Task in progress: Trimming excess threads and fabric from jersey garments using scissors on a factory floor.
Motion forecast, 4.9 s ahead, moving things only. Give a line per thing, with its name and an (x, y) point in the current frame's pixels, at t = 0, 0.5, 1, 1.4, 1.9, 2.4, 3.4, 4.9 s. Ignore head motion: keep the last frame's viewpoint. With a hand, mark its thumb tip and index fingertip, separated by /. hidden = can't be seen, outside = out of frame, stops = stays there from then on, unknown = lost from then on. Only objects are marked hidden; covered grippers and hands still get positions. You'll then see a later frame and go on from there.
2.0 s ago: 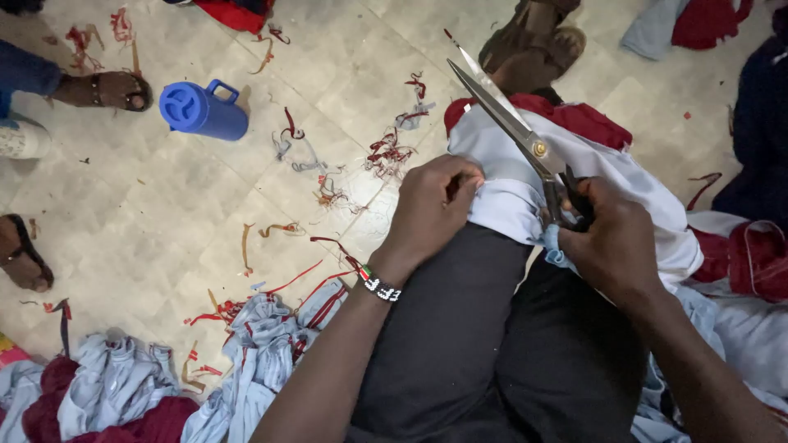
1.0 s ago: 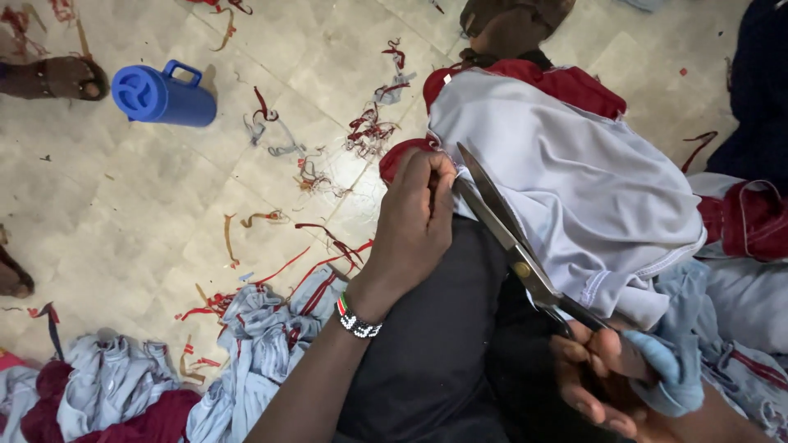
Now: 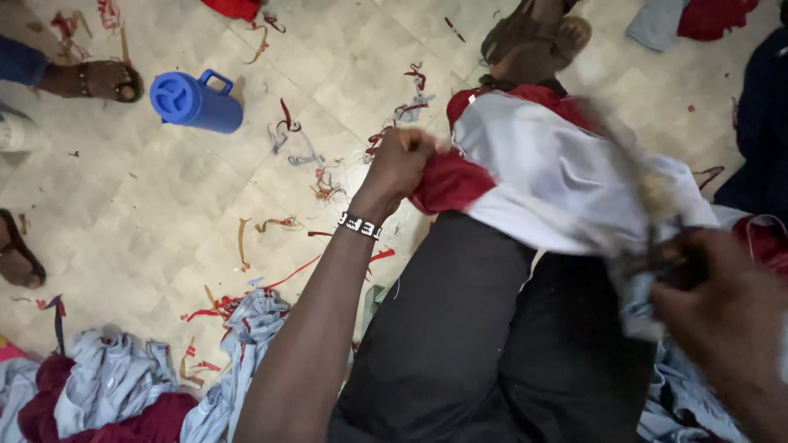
large metal tailor scissors: (650, 194) (713, 217) (613, 115) (593, 147) (582, 154) (572, 162) (564, 387) (550, 341)
white and maroon jersey: (554, 172) (587, 176) (620, 173) (596, 178) (607, 176) (600, 179) (637, 189) (631, 195)
left hand: (434, 151)/(441, 158) (425, 207)/(461, 184) (493, 220)/(499, 204) (411, 207)/(425, 184) (524, 239)/(533, 235) (523, 241)/(532, 232) (544, 235)/(553, 226) (533, 228)/(545, 220)
right hand: (650, 284)/(672, 251) (666, 302)/(705, 297) (567, 209)/(586, 197) (563, 238)/(582, 228) (560, 242)/(571, 231) (558, 249)/(563, 235) outside outside/(579, 442)

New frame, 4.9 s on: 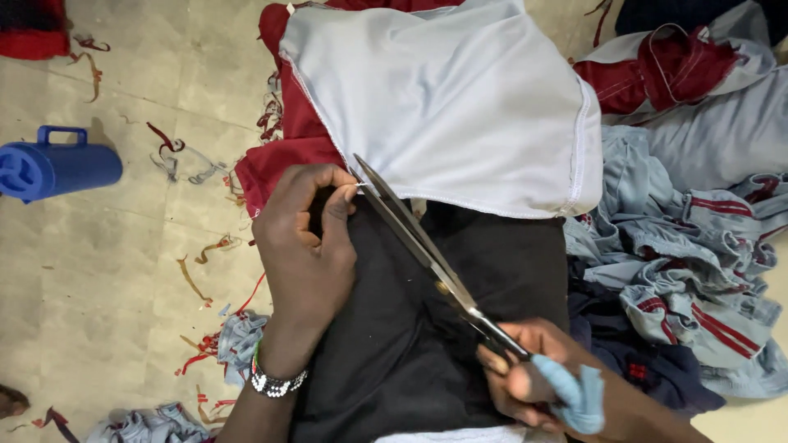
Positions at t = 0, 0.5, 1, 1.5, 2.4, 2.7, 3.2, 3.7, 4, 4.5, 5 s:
large metal tailor scissors: (447, 284) (451, 286) (462, 294) (433, 283) (537, 30) (464, 120) (340, 184) (330, 181) (336, 183) (448, 235) (414, 260)
white and maroon jersey: (425, 111) (428, 114) (417, 119) (408, 119) (390, 89) (364, 105) (355, 132) (375, 129) (370, 134) stops
left hand: (347, 195)/(350, 182) (340, 194)/(346, 186) (327, 193)/(330, 188) (327, 204)/(330, 201) (246, 161)/(273, 186) (295, 204)/(270, 109) (278, 232)/(273, 196) (295, 223)/(282, 196) (282, 216)/(279, 212) (271, 214)/(274, 212) (265, 224)/(262, 221)
right hand: (506, 391)/(505, 369) (533, 385)/(513, 374) (558, 387)/(534, 378) (510, 363)/(496, 362) (528, 137)/(551, 121) (462, 240)/(482, 211) (390, 238)/(388, 255) (385, 222)/(391, 252) (387, 227)/(396, 253) (531, 296)/(516, 303) (499, 309)/(477, 309)

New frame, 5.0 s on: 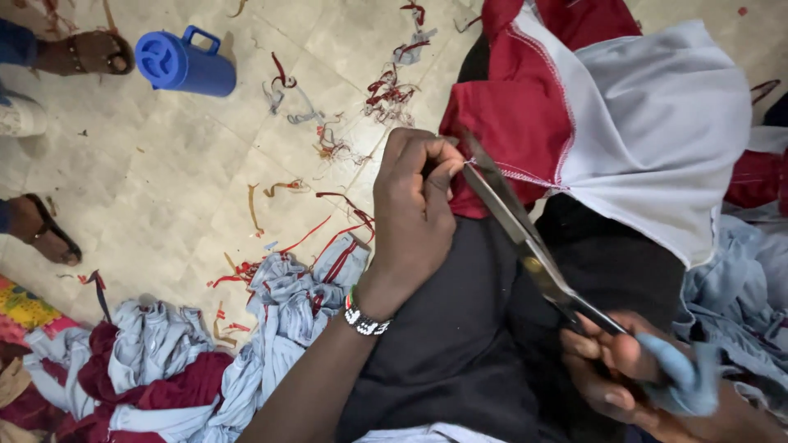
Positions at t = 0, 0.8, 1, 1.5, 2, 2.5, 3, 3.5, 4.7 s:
large metal tailor scissors: (536, 263) (555, 295) (536, 277) (573, 261) (552, 236) (550, 236) (545, 264) (552, 277) (540, 263)
left hand: (448, 169)/(454, 165) (453, 178)/(454, 170) (456, 183)/(455, 175) (390, 159)/(354, 104) (490, 155)/(470, 124) (450, 142)/(458, 134) (436, 138)/(444, 134) (446, 154)/(451, 142) (436, 154)/(456, 124)
right hand: (618, 343)/(588, 335) (648, 391)/(623, 390) (614, 357)/(601, 369) (636, 366)/(609, 359) (613, 319)/(585, 312) (610, 308)/(584, 323) (618, 352)/(598, 359) (626, 373)/(608, 377) (613, 357)/(590, 361)

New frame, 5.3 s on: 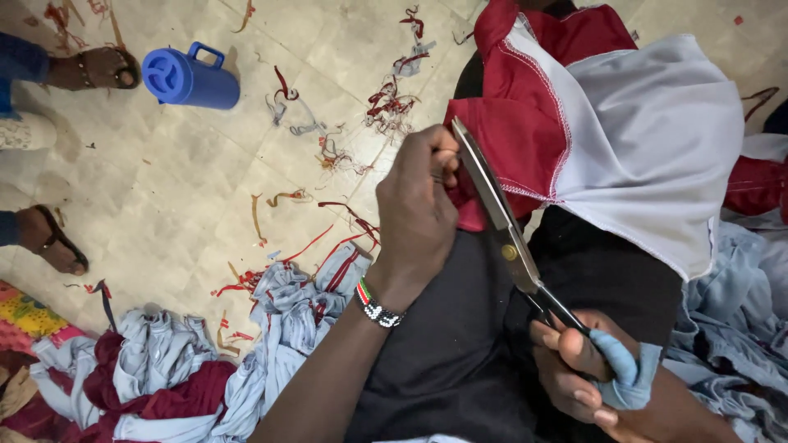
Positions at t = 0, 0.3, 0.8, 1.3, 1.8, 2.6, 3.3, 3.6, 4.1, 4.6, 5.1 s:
large metal tailor scissors: (513, 252) (556, 256) (548, 275) (524, 263) (603, 130) (634, 67) (670, 65) (649, 54) (682, 35) (662, 29) (673, 57)
white and maroon jersey: (597, 129) (596, 132) (598, 131) (599, 135) (593, 130) (603, 116) (608, 110) (599, 107) (598, 102) (597, 93) (596, 94)
left hand: (437, 172)/(450, 142) (418, 155)/(405, 96) (457, 146)/(466, 135) (436, 155)/(439, 144) (359, 155)/(360, 147) (509, 181)/(514, 139) (408, 140)/(412, 162) (473, 144)/(468, 92) (507, 136)/(527, 101) (541, 146)/(565, 138) (573, 170)/(589, 155)
right hand: (565, 330)/(566, 350) (622, 361)/(593, 357) (625, 378)/(594, 377) (591, 345)/(574, 355) (543, 259)/(581, 242) (548, 191)/(577, 178) (576, 177)/(602, 169) (560, 177)/(587, 171) (584, 148)/(610, 140) (574, 171)/(601, 156) (592, 194)/(627, 180)

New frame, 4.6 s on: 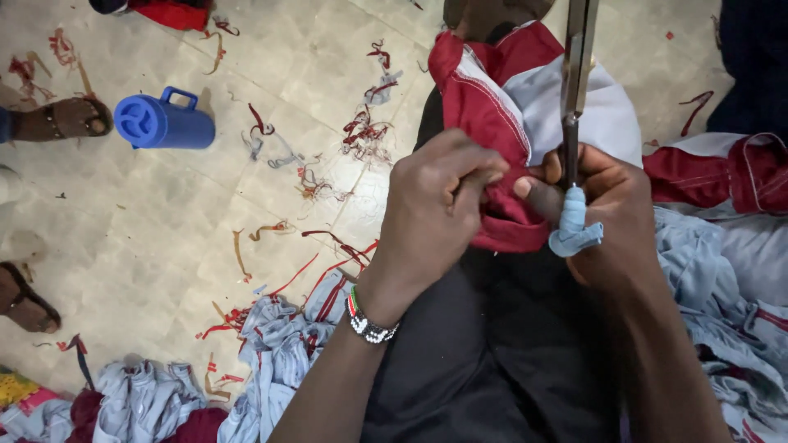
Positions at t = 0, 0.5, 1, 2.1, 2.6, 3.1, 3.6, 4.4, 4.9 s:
large metal tailor scissors: (576, 68) (590, 90) (694, 115) (686, 165) (682, 291) (676, 284) (659, 280) (717, 145) (645, 217)
white and maroon jersey: (532, 123) (533, 123) (576, 130) (616, 143) (620, 141) (627, 141) (626, 142) (599, 140) (631, 142)
left hand: (486, 175)/(504, 166) (519, 193)/(530, 179) (615, 214)/(634, 191) (631, 211)/(638, 199) (601, 219)/(622, 210) (617, 210)/(618, 210) (615, 212)/(617, 215) (479, 226)/(503, 239) (569, 179)/(571, 209)
right hand: (522, 192)/(544, 177) (541, 211)/(569, 197) (630, 223)/(661, 214) (663, 247)/(687, 246) (706, 374)/(757, 363) (759, 382)/(769, 340) (745, 356)/(746, 350) (623, 258)/(646, 247) (599, 293)/(620, 289)

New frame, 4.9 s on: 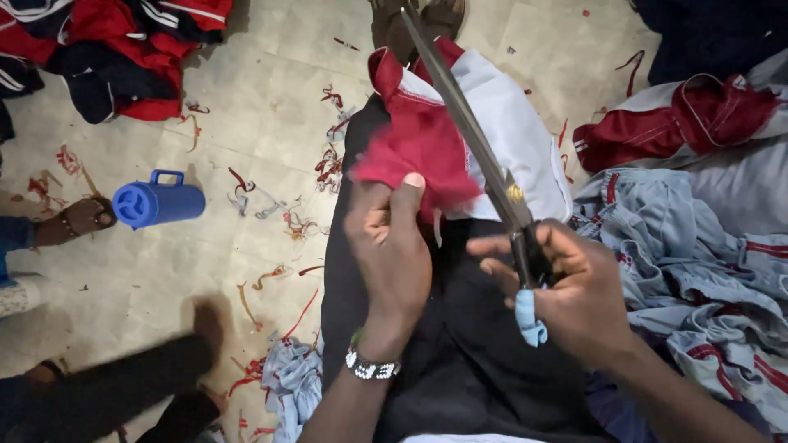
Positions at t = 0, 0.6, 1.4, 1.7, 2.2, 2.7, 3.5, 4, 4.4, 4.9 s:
large metal tailor scissors: (511, 196) (540, 212) (573, 244) (568, 249) (555, 257) (556, 264) (548, 262) (548, 262) (544, 260) (617, 155)
white and maroon jersey: (462, 138) (452, 131) (480, 129) (489, 130) (490, 133) (487, 132) (488, 132) (490, 138) (489, 141) (502, 175)
left hand: (412, 186)/(419, 212) (440, 204)/(417, 154) (491, 215)/(481, 150) (490, 221)/(484, 177) (496, 226)/(489, 170) (486, 237)/(481, 184) (490, 234)/(482, 194) (504, 254)/(485, 204) (503, 262)/(483, 203) (553, 347)/(567, 311)
right hand: (490, 276)/(511, 267) (547, 293)/(577, 281) (577, 326)/(613, 308) (577, 332)/(608, 306) (559, 353)/(610, 331) (564, 359)/(611, 333) (548, 355)/(597, 326) (554, 356)/(605, 329) (566, 355)/(599, 329) (579, 252)/(598, 248)

